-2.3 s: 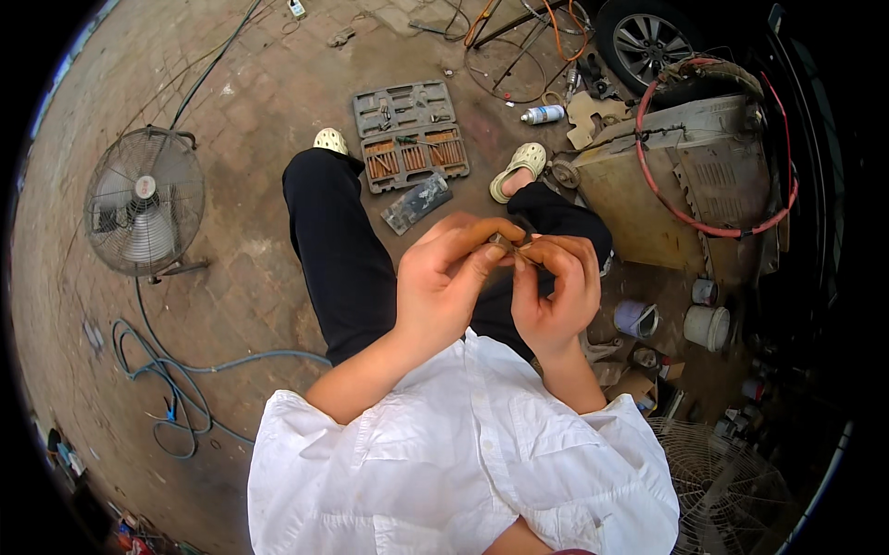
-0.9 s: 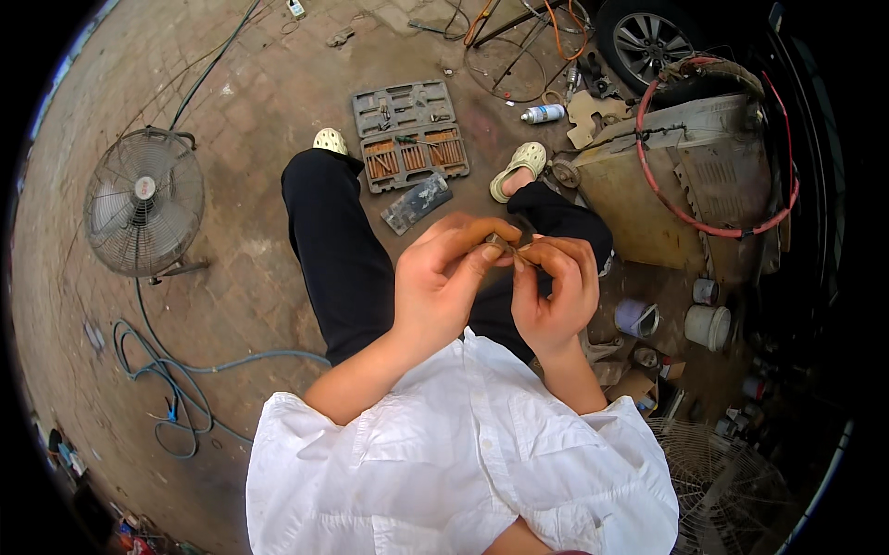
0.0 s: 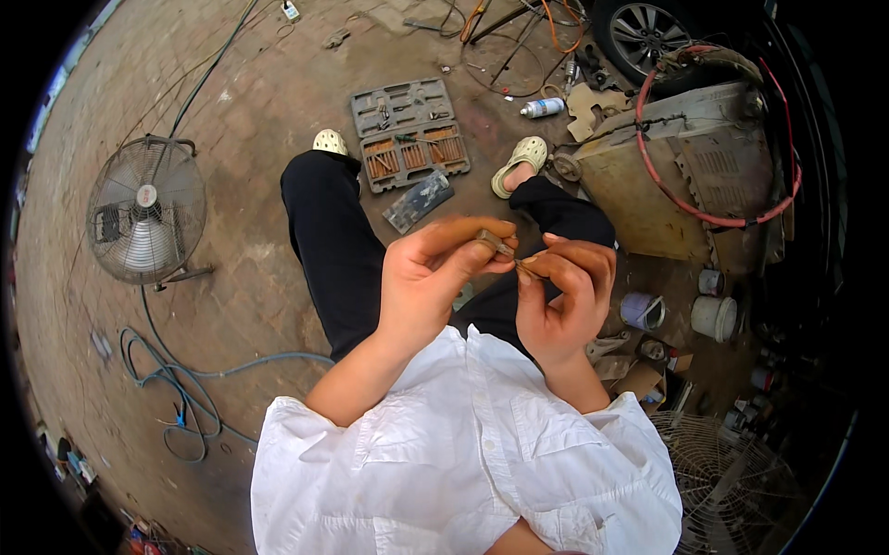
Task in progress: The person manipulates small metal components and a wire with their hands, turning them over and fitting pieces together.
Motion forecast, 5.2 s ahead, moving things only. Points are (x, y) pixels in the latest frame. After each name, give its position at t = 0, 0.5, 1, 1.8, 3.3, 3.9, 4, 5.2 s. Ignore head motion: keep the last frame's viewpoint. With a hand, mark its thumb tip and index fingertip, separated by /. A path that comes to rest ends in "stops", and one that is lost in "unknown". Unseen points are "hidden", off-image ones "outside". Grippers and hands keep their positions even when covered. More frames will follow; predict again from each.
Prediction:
small flat metal piece: (495, 243) (495, 246) (495, 245) (487, 247) (484, 237) (534, 241) (533, 242) (519, 262)
short thin wire: (522, 265) (521, 260) (518, 261) (510, 261) (539, 243) hidden hidden hidden
left hand: (483, 244)/(501, 228) (491, 253)/(499, 236) (496, 250)/(499, 235) (490, 255)/(490, 235) (475, 237)/(484, 223) (502, 261)/(507, 235) (501, 259)/(505, 235) (508, 264)/(502, 243)
right hand: (519, 261)/(535, 262) (518, 257)/(532, 254) (519, 258)/(530, 254) (508, 255)/(519, 254) (551, 234)/(546, 231) (524, 247)/(533, 231) (522, 248)/(531, 233) (526, 268)/(535, 246)

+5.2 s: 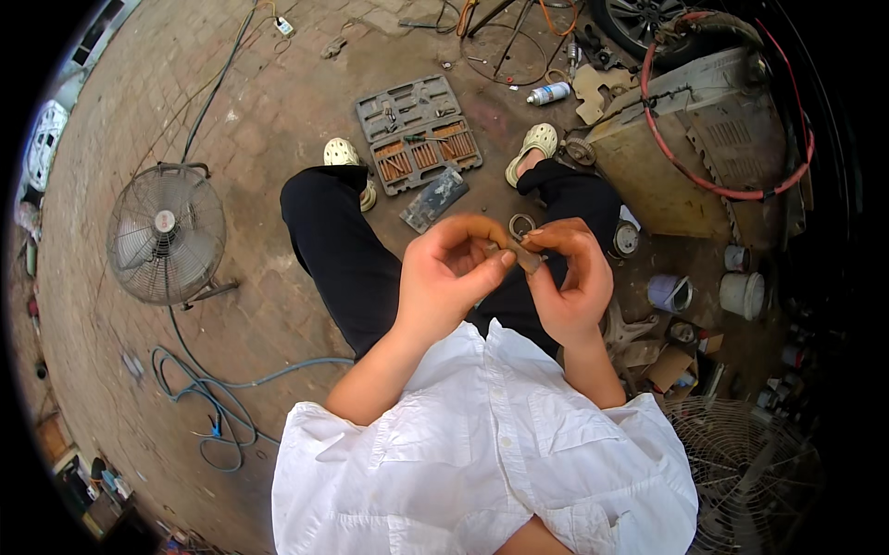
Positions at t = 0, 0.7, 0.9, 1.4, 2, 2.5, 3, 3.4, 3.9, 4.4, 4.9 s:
small flat metal piece: (524, 257) (521, 282) (540, 285) (546, 272) (539, 252) (522, 258) (515, 276) (504, 237) (497, 256) (495, 270) (472, 268)
short thin wire: hidden hidden hidden hidden hidden hidden hidden (546, 233) (532, 269) (526, 287) (493, 285)
left hand: (511, 260)/(504, 239) (512, 303)/(518, 293) (523, 308)/(533, 304) (526, 301)/(538, 289) (516, 270)/(512, 242) (512, 273)/(509, 254) (516, 282)/(511, 266) (499, 239)/(510, 218) (490, 266)/(480, 229) (493, 286)/(474, 264) (478, 284)/(449, 264)
right hand: (533, 261)/(538, 239) (523, 279)/(544, 270) (536, 283)/(554, 276) (563, 282)/(553, 259) (548, 262)/(549, 243) (539, 265)/(539, 250) (537, 276)/(539, 261) (548, 243)/(545, 225) (528, 275)/(533, 260) (527, 286)/(530, 273) (506, 280)/(506, 266)

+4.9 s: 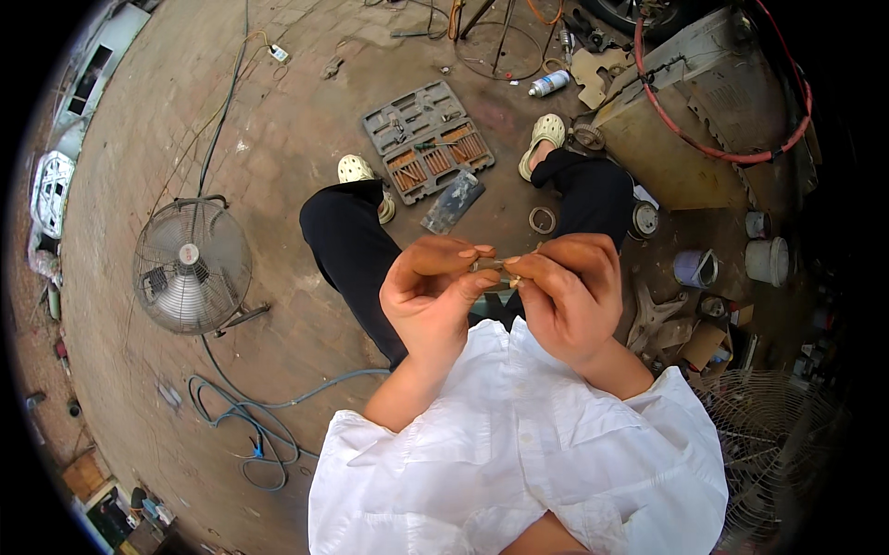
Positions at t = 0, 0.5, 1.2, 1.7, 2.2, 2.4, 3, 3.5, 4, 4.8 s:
small flat metal piece: (489, 264) (479, 259) (488, 261) (484, 255) (482, 251) (482, 252) (482, 257) (481, 253) stops
short thin wire: (511, 277) (501, 272) (511, 271) (506, 269) (504, 266) (506, 265) (499, 259) stops
left hand: (496, 279)/(466, 262) (482, 271)/(454, 257) (486, 272)/(459, 261) (487, 268)/(455, 256) (482, 263)/(454, 252) (482, 263)/(454, 253) (479, 265)/(449, 256) (483, 265)/(451, 254) (478, 262)/(450, 249) (476, 258)/(451, 251)
right hand: (524, 272)/(521, 258) (516, 266)/(516, 251) (513, 267)/(519, 254) (511, 264)/(517, 249) (511, 263)/(515, 248) (509, 262)/(515, 247) (511, 253)/(514, 240) (505, 265)/(513, 250) stops

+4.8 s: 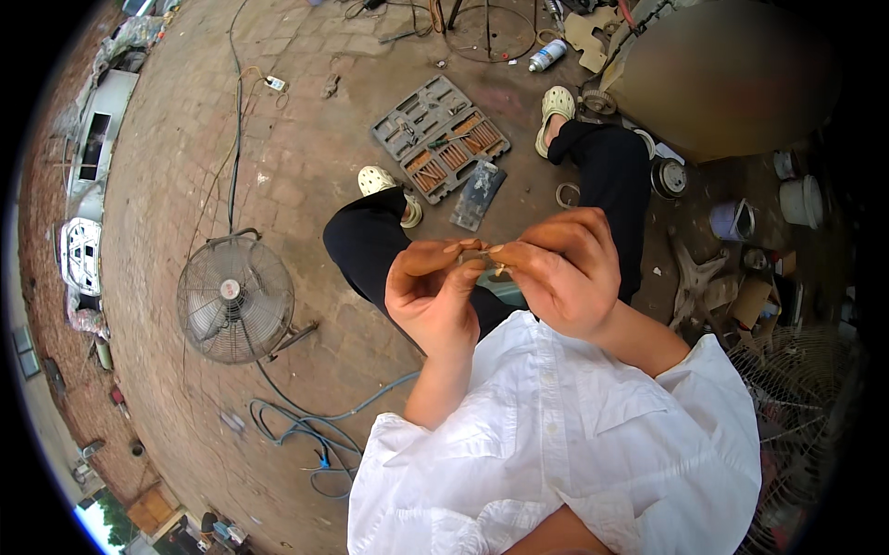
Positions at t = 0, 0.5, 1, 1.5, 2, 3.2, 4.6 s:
small flat metal piece: (475, 255) (474, 253) (474, 252) (475, 252) (475, 249) (455, 250) (384, 146)
short thin wire: (499, 268) (497, 267) (497, 265) (501, 263) (502, 263) (550, 223) hidden
left hand: (476, 264)/(450, 261) (476, 264)/(449, 258) (475, 261)/(449, 258) (475, 263)/(447, 257) (475, 259)/(450, 253) (445, 269)/(428, 241) (374, 150)/(378, 144)
right hand: (509, 259)/(506, 246) (507, 256)/(505, 246) (508, 255)/(505, 245) (508, 257)/(506, 246) (508, 256)/(506, 246) (552, 234)/(541, 215) (454, 146)/(455, 155)

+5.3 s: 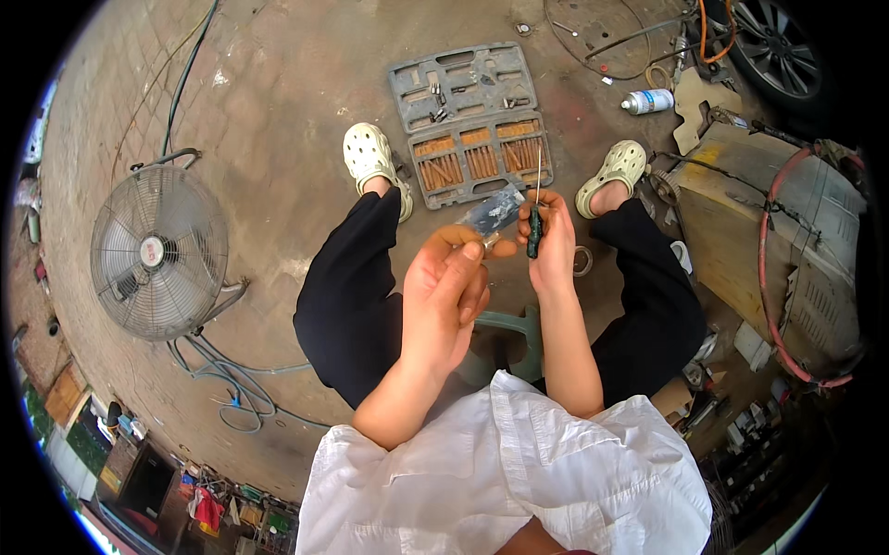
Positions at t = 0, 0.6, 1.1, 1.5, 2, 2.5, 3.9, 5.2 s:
small flat metal piece: (488, 243) (550, 481) (551, 539) (552, 550) (560, 540) (556, 537) (572, 533) (572, 546)
green-handled screwdriver: (535, 216) (557, 513) (561, 545) outside outside outside outside outside
left hand: (473, 247)/(481, 241) (537, 490)/(561, 471) (536, 546)/(562, 531) (540, 554)/(563, 544) (545, 547)/(569, 531) (546, 546)/(571, 527) (559, 544)/(582, 521) (563, 554)/(580, 536)
right hand: (547, 204)/(534, 194) (560, 487)/(568, 457) (550, 525)/(555, 510) (557, 554)/(577, 531) (553, 546)/(565, 523) (553, 546)/(559, 520) (571, 531)/(573, 525) (572, 534)/(584, 542)

